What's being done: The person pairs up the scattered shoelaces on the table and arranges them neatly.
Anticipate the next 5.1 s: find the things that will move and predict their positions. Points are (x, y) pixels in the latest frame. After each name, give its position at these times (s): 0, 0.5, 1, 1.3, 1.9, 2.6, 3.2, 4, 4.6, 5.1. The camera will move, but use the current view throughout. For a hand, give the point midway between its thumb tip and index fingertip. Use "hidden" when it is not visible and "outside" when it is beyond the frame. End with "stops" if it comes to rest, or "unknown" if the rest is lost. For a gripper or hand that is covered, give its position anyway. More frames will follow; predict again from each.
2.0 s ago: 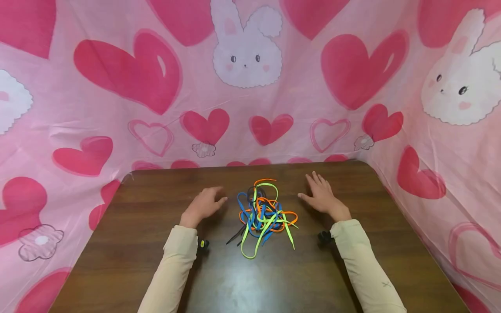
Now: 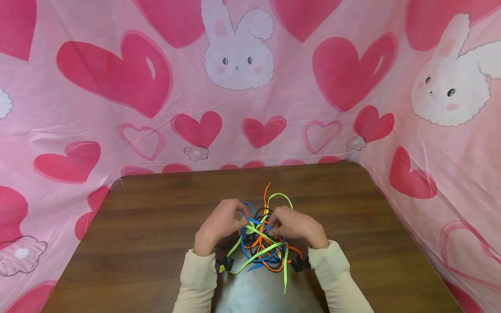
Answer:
blue shoelace: (252, 218) (252, 210) (251, 206) (250, 205) (245, 196) (245, 188) (248, 192) (247, 193) (247, 196) (249, 197)
left hand: (246, 222) (245, 210) (240, 206) (234, 204) (224, 197) (221, 194) (216, 202) (198, 200) (183, 203) (178, 204)
right hand: (271, 238) (279, 232) (287, 226) (286, 225) (293, 208) (300, 185) (313, 184) (325, 187) (328, 191) (329, 189)

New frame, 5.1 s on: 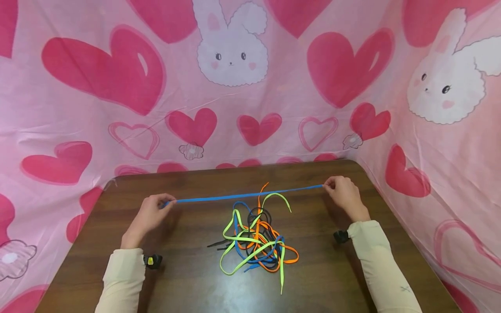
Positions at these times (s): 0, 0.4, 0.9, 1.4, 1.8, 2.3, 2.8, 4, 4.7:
blue shoelace: (244, 196) (244, 194) (243, 187) (243, 181) stops
blue shoelace: (260, 259) (260, 259) (260, 259) (260, 259) (260, 259) (260, 259) (260, 259) (260, 259) (247, 266)
left hand: (173, 204) (169, 203) (166, 195) (164, 187) (164, 186) (167, 187) (167, 187) (247, 220) (256, 219)
right hand: (326, 188) (323, 188) (323, 182) (322, 176) (323, 176) (326, 177) (326, 176) (277, 245) (254, 269)

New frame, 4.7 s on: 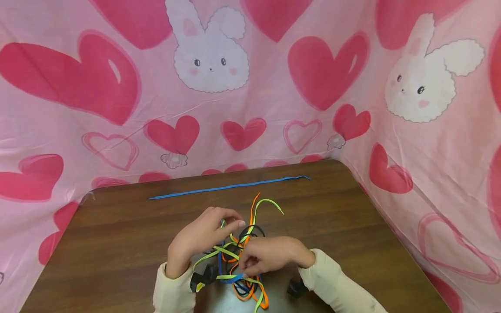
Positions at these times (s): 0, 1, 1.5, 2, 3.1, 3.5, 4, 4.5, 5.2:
blue shoelace: (237, 277) (243, 213) (242, 212) (243, 208) (249, 191) (248, 189) (247, 183) (244, 184) (235, 183)
left hand: (244, 228) (234, 234) (229, 226) (222, 223) (211, 201) (204, 200) (190, 196) (169, 193) (141, 194)
right hand: (244, 280) (250, 212) (257, 210) (268, 205) (293, 185) (300, 182) (314, 174) (322, 173) (329, 172)

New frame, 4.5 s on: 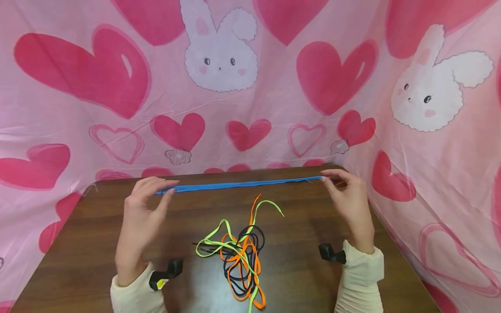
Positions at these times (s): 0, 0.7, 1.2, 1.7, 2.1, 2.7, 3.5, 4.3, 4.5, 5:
blue shoelace: (247, 183) (237, 182) (233, 184) (232, 184) (233, 184) (233, 189) (231, 192) (231, 187) stops
left hand: (173, 187) (145, 187) (130, 191) (125, 191) (127, 193) (137, 200) (145, 204) (147, 198) stops
right hand: (325, 177) (331, 176) (333, 176) (337, 178) (336, 180) (326, 183) (316, 190) (314, 187) stops

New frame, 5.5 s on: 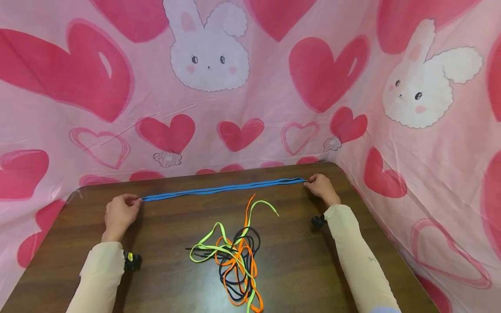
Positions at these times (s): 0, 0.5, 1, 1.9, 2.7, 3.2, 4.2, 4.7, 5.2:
orange shoelace: (236, 253) (236, 253) (237, 248) (237, 244) (244, 211) (249, 207) (253, 194) (255, 191) (257, 201)
left hand: (136, 200) (191, 196) (228, 198) (235, 218) (247, 224) (241, 223) (223, 207) (215, 207) (222, 211)
right hand: (309, 183) (257, 201) (247, 222) (247, 234) (253, 210) (270, 201) (315, 172) (329, 172) (331, 168)

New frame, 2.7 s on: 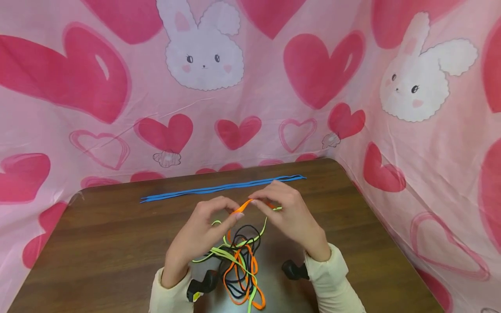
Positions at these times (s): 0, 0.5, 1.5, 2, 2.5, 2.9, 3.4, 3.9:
orange shoelace: (242, 208) (247, 204) (250, 191) (253, 187) (255, 198) (252, 193) (247, 201) (242, 205)
left hand: (243, 219) (237, 219) (219, 203) (211, 204) (219, 207) (205, 212) (186, 222) (161, 232)
right hand: (249, 206) (266, 197) (311, 167) (324, 167) (327, 163) (330, 167) (328, 173) (336, 174)

